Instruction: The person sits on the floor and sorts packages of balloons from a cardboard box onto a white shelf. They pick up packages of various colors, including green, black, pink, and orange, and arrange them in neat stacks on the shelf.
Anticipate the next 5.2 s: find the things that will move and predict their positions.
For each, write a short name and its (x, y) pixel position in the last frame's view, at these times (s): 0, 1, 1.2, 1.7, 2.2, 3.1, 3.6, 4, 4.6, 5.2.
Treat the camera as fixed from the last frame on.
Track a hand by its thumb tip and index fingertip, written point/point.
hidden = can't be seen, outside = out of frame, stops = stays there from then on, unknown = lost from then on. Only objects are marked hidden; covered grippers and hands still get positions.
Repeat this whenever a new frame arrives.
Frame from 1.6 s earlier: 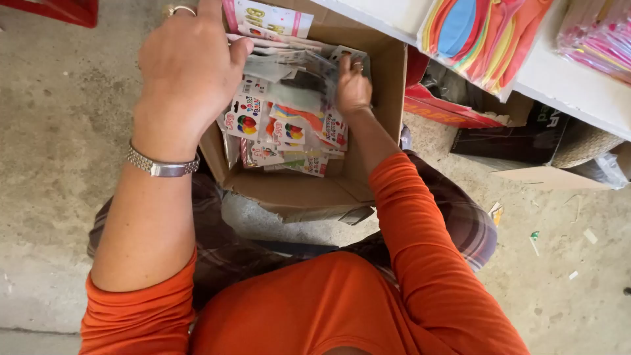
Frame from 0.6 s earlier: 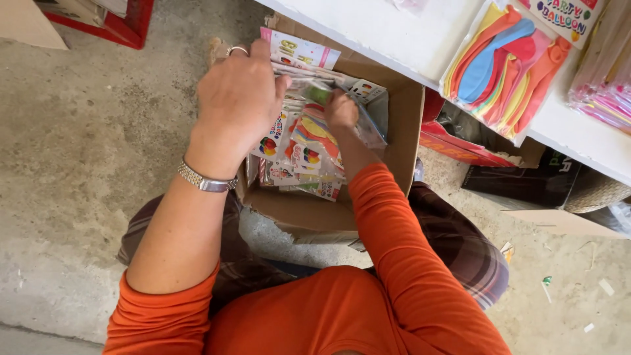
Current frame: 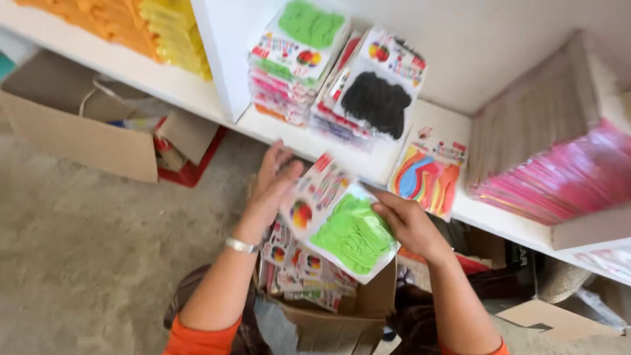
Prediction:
green balloon packet: (342, 222) (342, 208) (342, 242) (316, 172) (354, 160) (295, 33) (285, 37) (298, 75) stops
left hand: (303, 175)/(286, 145) (312, 181)/(315, 173) (307, 187)/(309, 166) (267, 161)/(269, 152) (282, 167)/(275, 155) (264, 68)/(261, 63) (277, 92)/(282, 64) (284, 143)/(280, 114) (229, 161)/(231, 146) (239, 166)/(242, 158)
right hand: (371, 215)/(365, 206) (385, 191)/(381, 165) (362, 217)/(355, 212) (438, 204)/(383, 162) (401, 172)/(428, 157) (331, 34)/(334, 17) (333, 4)/outside (493, 144)/(496, 130) (514, 193)/(510, 188) (351, 268)/(358, 263)

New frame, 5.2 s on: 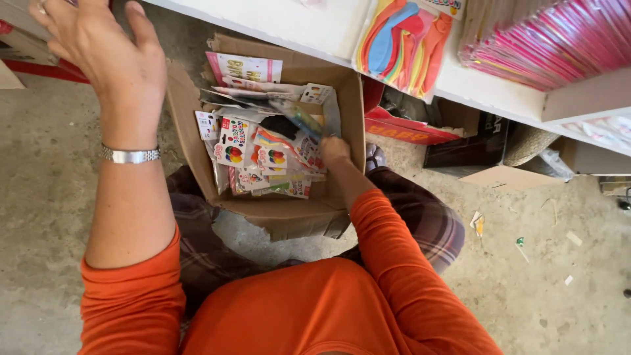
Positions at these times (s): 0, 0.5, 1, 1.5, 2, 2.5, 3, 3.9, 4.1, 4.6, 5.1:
black balloon packet: hidden hidden hidden (267, 91) (282, 115) (320, 100) outside outside outside outside outside
black balloon packet: hidden hidden hidden (271, 104) (285, 147) (335, 123) (402, 22) outside outside outside outside
blue and green packet: (301, 118) (289, 121) (287, 128) hidden hidden hidden (295, 114) stops
left hand: (119, 18)/(116, 2) (133, 32)/outside (221, 89)/(209, 73) (275, 105)/(259, 107) (257, 124)/(265, 84) (299, 120)/(309, 85) outside outside outside outside outside
right hand: (321, 145)/(329, 139) (311, 117)/(318, 107) (305, 129)/(309, 129) (282, 147)/(283, 132) (344, 106)/(342, 46) (357, 78)/(401, 22) outside outside outside outside outside

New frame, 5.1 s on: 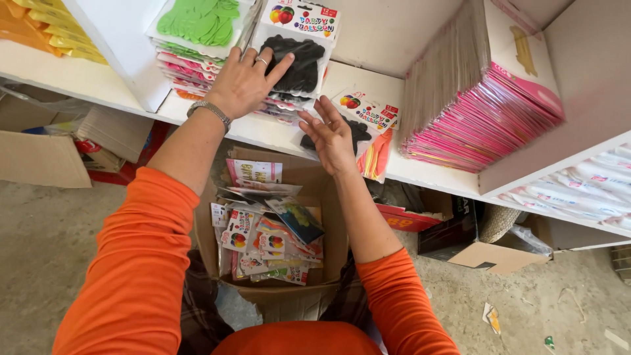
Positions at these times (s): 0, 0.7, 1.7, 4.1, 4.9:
black balloon packet: (296, 51) (295, 46) (301, 40) hidden (291, 32)
black balloon packet: (353, 123) (353, 123) (353, 123) (369, 106) (362, 97)
stack of balloon packets: (286, 87) (289, 83) (297, 81) hidden (291, 69)
left hand: (264, 86)/(289, 51) (282, 121)/(303, 59) (284, 99)/(303, 37) unknown
right hand: (315, 120)/(322, 98) (318, 121)/(316, 102) (267, 161)/(262, 141) (368, 146)/(372, 117) (350, 136)/(357, 120)

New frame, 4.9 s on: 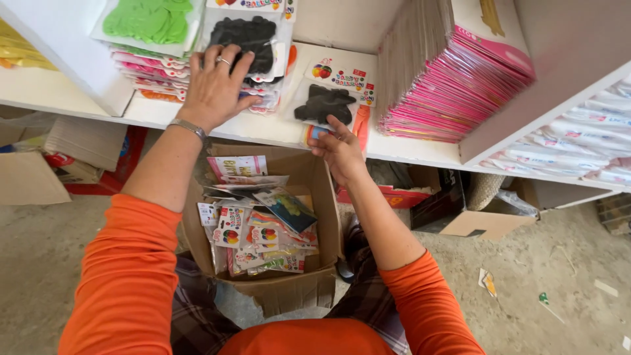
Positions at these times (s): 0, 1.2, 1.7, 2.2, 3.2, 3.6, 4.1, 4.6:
black balloon packet: (246, 35) (233, 42) hidden hidden hidden hidden hidden hidden
black balloon packet: (328, 97) (319, 223) (287, 176) (347, 117) (267, 26) (268, 14) (267, 26) (251, 32)
stack of balloon packets: (251, 74) (230, 80) (230, 80) (230, 80) (230, 80) (230, 80) (237, 82) (246, 84)
left hand: (259, 102)/(248, 53) (297, 228)/(306, 210) (255, 160)/(259, 164) (194, 118)/(188, 130) (245, 127)/(250, 87) (245, 128)/(253, 88) (243, 99)/(194, 86) (211, 66)/(243, 68)
right hand: (323, 136)/(329, 117) (360, 187)/(359, 181) (326, 168)/(334, 141) (372, 128)/(398, 95) (301, 30)/outside (298, 13)/outside (315, 12)/(335, 27) (298, 22)/(265, 58)

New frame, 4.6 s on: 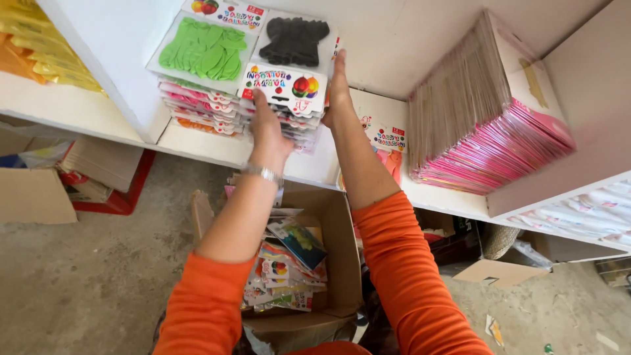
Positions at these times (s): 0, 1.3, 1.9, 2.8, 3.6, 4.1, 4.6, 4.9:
black balloon packet: (290, 61) hidden hidden hidden (303, 79) (303, 79) hidden hidden
black balloon packet: hidden hidden (286, 278) (292, 259) (297, 234) (304, 206) (311, 57) (321, 58)
stack of balloon packets: (288, 110) hidden hidden (298, 154) stops
blue and green packet: (300, 244) (300, 244) (310, 258) (314, 248) (309, 258) (302, 271) stops
left hand: (256, 91)/(282, 93) (287, 207)/(275, 186) (273, 263)/(251, 231) (277, 248)/(257, 223) (265, 192)/(276, 183) (267, 173)/(273, 142) (275, 149)/(263, 129) (275, 149)/(266, 136)
right hand: (337, 56)/(300, 85) (345, 179)/(344, 184) (333, 291)/(330, 283) (317, 269)/(320, 267) (371, 221)/(394, 178) (347, 172)/(347, 141) (344, 44)/(345, 22) (349, 52)/(352, 30)

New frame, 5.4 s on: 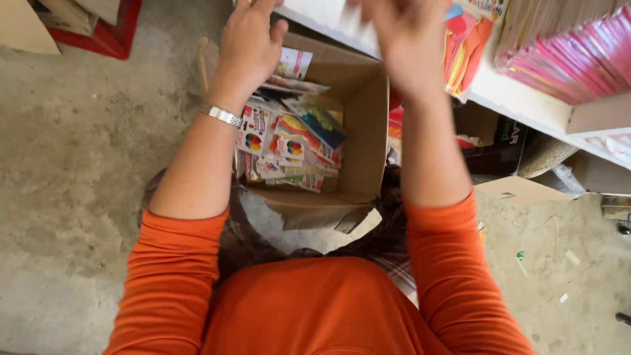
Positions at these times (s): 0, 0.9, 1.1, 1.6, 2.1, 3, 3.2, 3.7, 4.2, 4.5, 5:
black balloon packet: hidden hidden hidden (324, 123) (352, 112) (426, 71) (416, 53) (536, 49) (467, 33) (453, 6) outside
black balloon packet: hidden hidden hidden (330, 114) (364, 87) (309, 63) (293, 91) (396, 81) outside outside (410, 26)
blue and green packet: (315, 120) (331, 110) (329, 117) hidden hidden (350, 144) stops
left hand: (278, 17)/outside (261, 105)/(262, 96) (268, 103)/(265, 102) (330, 138)/(324, 134) (323, 112)/(328, 106) (252, 26)/(275, 27) (258, 44)/(273, 46) (383, 2)/(388, 17) outside outside outside

